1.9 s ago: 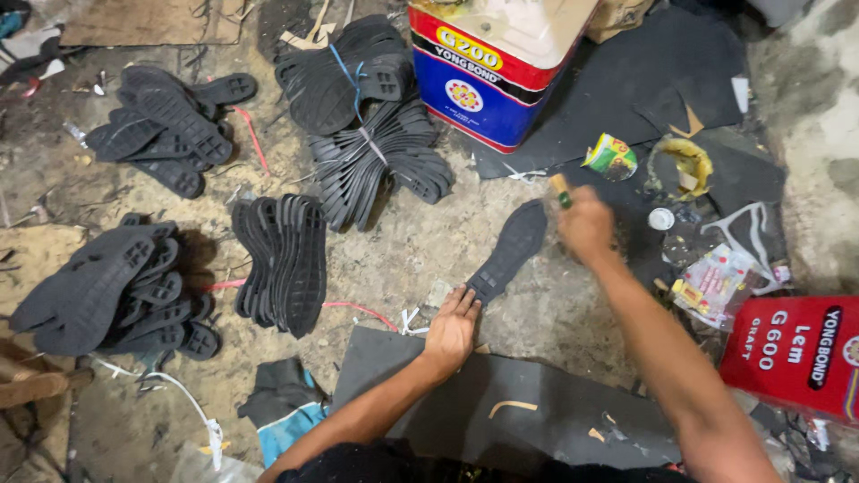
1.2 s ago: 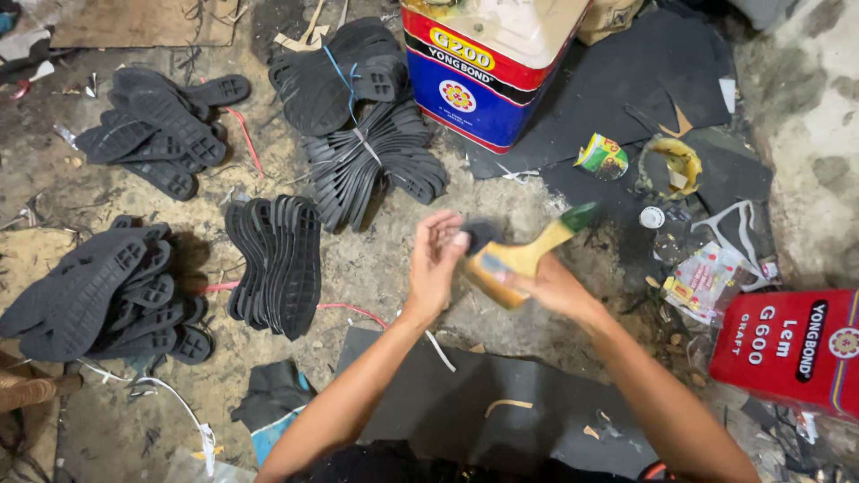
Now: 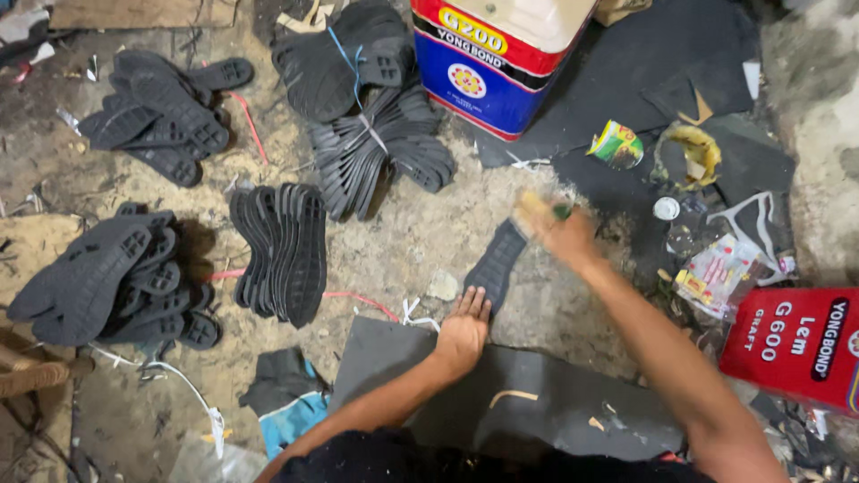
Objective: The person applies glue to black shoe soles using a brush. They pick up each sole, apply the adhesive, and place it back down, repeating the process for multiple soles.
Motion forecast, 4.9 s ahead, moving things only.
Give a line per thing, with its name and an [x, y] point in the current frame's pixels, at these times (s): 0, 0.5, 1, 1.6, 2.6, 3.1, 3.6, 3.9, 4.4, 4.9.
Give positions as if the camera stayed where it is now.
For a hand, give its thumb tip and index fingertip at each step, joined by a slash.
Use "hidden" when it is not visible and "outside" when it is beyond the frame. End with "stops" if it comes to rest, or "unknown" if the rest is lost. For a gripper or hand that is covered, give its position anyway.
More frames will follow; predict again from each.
wooden paintbrush with green tip: [542, 213] [562, 198] [596, 229] [550, 237] [586, 243] [593, 239] [629, 225] [607, 234] [591, 224] [623, 229]
black rubber shoe sole: [495, 266] [497, 259] [494, 279] [499, 232] [508, 237] [484, 227] [464, 216] [507, 229] [515, 247] [109, 155]
left hand: [484, 327]/[487, 299] [482, 319]/[484, 299] [530, 236]/[517, 215] [469, 300]/[469, 271] [479, 262]/[479, 257] [462, 234]/[463, 217] [452, 278]/[469, 245] [478, 273]/[499, 243] [496, 279]/[496, 258] [192, 197]/[133, 192]
right hand: [520, 233]/[513, 223] [540, 213]/[548, 203] [575, 229]/[590, 210] [525, 240]/[526, 233] [556, 237]/[558, 234] [567, 232]/[573, 229] [603, 216]/[605, 209] [584, 244]/[587, 206] [582, 214]/[570, 202] [613, 216]/[604, 209]

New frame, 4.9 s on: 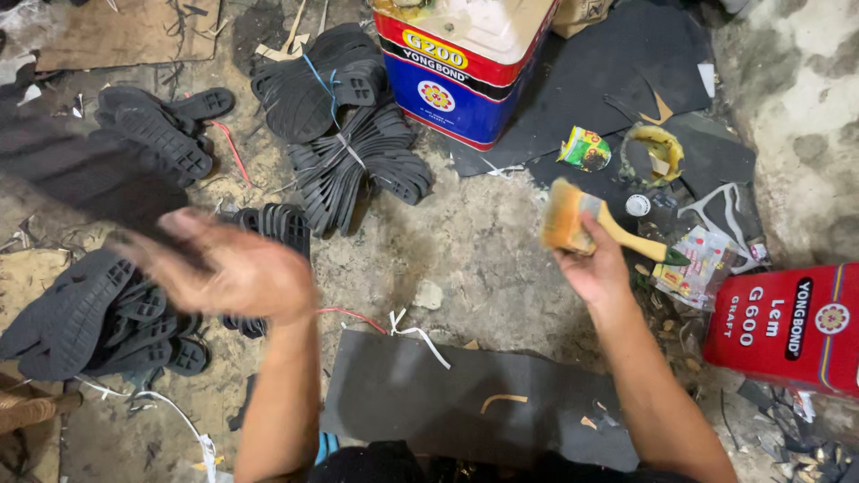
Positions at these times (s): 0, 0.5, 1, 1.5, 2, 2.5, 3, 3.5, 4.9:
wooden paintbrush with green tip: [600, 228] [613, 215] [487, 274] [554, 214] [554, 233] [542, 227] [498, 219] [498, 236] [527, 211]
black rubber shoe sole: [87, 181] [485, 267] [479, 268] [469, 270] [478, 257] stops
left hand: [171, 217]/[112, 216] [480, 311]/[494, 287] [452, 300]/[456, 290] [454, 285]/[454, 270] [454, 310]/[448, 276] [472, 310]/[467, 281] [462, 333]/[463, 301] [464, 331]/[464, 298] [453, 359]/[456, 302]
right hand: [589, 216]/[581, 210] [599, 207]/[592, 194] [480, 272]/[484, 253] [527, 223]/[536, 223] [525, 229]/[525, 229] [512, 229]/[520, 223] [489, 236]/[485, 217] [497, 233]/[495, 212] [523, 214]/[532, 217]

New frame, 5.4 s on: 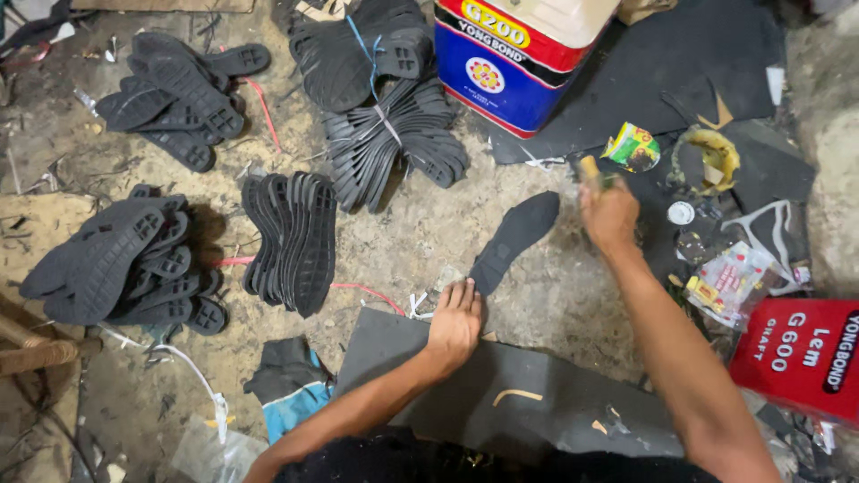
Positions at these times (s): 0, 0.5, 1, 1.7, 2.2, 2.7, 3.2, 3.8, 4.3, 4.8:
wooden paintbrush with green tip: [595, 177] [627, 214] [572, 185] [577, 178] [583, 248] [584, 245] [581, 250] [570, 252] [568, 255] [561, 257]
black rubber shoe sole: [511, 243] [518, 238] [504, 238] [505, 238] [516, 243] [230, 86] [161, 100] stops
black rubber shoe sole: [315, 246] [315, 246] [315, 246] [315, 246] [315, 246] [315, 246] [315, 246] [321, 243] [447, 207] [513, 241]
left hand: [475, 316]/[475, 286] [478, 274]/[481, 259] [469, 319]/[472, 287] [479, 307]/[477, 289] [493, 280]/[483, 268] [231, 121]/[234, 110] [328, 184]/[322, 169] [330, 203]/[324, 190] [418, 200]/[410, 179] [480, 316]/[483, 287]
right hand: [576, 185]/[596, 185] [598, 205]/[599, 203] [548, 192]/[562, 197] [561, 194]/[576, 201] [563, 253]/[578, 257] [564, 250]/[582, 269] [563, 252]/[579, 257] [556, 254]/[576, 252] [555, 257]/[567, 255] [533, 264]/[547, 264]

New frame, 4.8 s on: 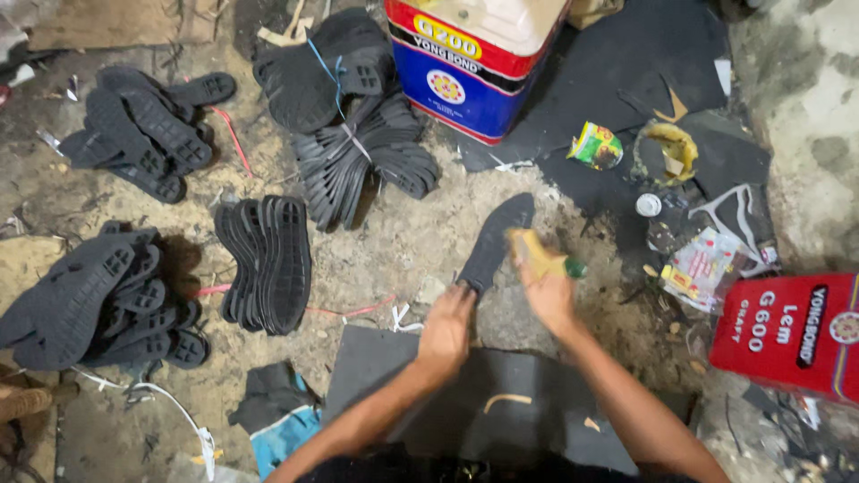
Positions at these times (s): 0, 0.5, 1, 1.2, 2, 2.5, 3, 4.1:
wooden paintbrush with green tip: [541, 258] [497, 231] [494, 247] [508, 241] [575, 223] [579, 246] [526, 256] [568, 243]
black rubber shoe sole: [493, 246] [488, 252] [494, 247] [490, 251] [500, 238] [510, 216] [480, 243] [485, 240]
left hand: [467, 323]/[467, 294] [469, 334]/[472, 304] [471, 336]/[471, 304] [470, 336]/[472, 304] [487, 254]/[486, 245] [503, 223]/[490, 214] [449, 321]/[449, 287] [468, 289]/[457, 269]
right hand: [513, 267]/[528, 266] [493, 251]/[486, 238] [482, 267]/[477, 247] [510, 253]/[510, 229] [554, 224]/[569, 241] [556, 250]/[565, 257] [514, 255]/[500, 249] [539, 241]/[547, 233]

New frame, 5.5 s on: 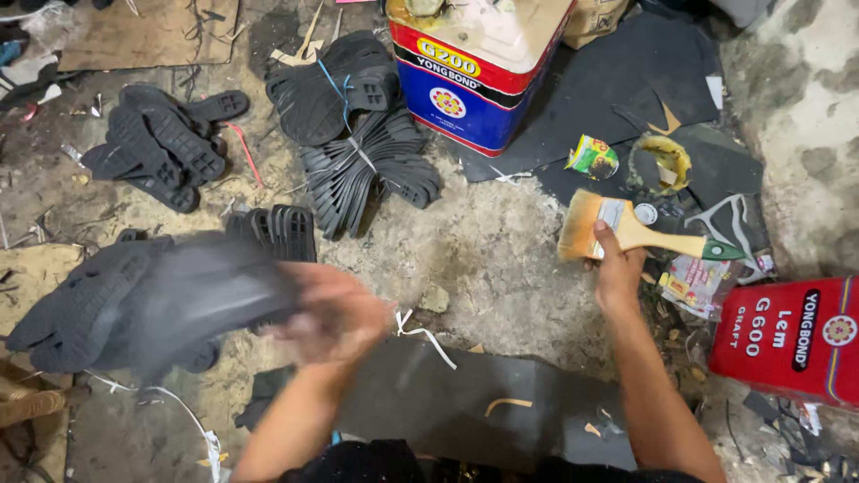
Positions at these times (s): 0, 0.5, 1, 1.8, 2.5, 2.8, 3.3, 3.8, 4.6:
wooden paintbrush with green tip: [632, 233] [618, 237] [536, 231] [529, 258] [488, 272] [503, 225] [586, 212] [521, 252] [529, 186]
black rubber shoe sole: [201, 295] [500, 255] [481, 281] [463, 270] [495, 251] [490, 258] [498, 251] [474, 253] [480, 257]
left hand: [349, 278]/[329, 257] [455, 282]/[458, 262] [450, 313]/[451, 297] [462, 232]/[468, 238] [465, 340]/[468, 306] [465, 338]/[466, 307] [480, 308]/[477, 277] [451, 315]/[452, 289] [457, 348]/[458, 311]
right hand: [601, 224]/[603, 219] [588, 228]/[591, 223] [523, 248]/[541, 264] [516, 265]/[507, 244] [485, 280]/[495, 267] [493, 241]/[502, 234] [560, 208]/[570, 202] [497, 262]/[501, 247] [514, 184]/[533, 179]

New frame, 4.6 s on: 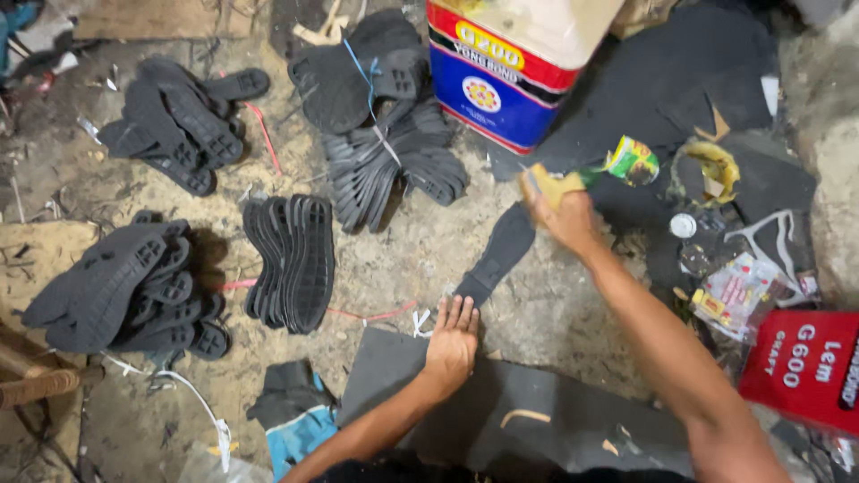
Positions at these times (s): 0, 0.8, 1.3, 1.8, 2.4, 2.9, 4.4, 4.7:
wooden paintbrush with green tip: [557, 185] [523, 218] [600, 230] [576, 184] [526, 236] [581, 195] [580, 282] [575, 223]
black rubber shoe sole: [499, 255] [493, 264] [502, 250] [471, 240] [490, 269] [500, 259] [164, 115] [164, 115]
left hand: [470, 347]/[473, 309] [458, 337]/[461, 302] [478, 304]/[476, 273] [442, 257]/[453, 241] [467, 343]/[469, 307] [469, 333]/[470, 302] [450, 282]/[460, 256] [468, 240]/[484, 210]
right hand: [541, 182]/[561, 177] [522, 214]/[526, 196] [566, 227]/[574, 220] [553, 202]/[567, 212] [520, 251]/[518, 235] [560, 215]/[575, 217] [564, 284]/[581, 281] [550, 239]/[557, 233]

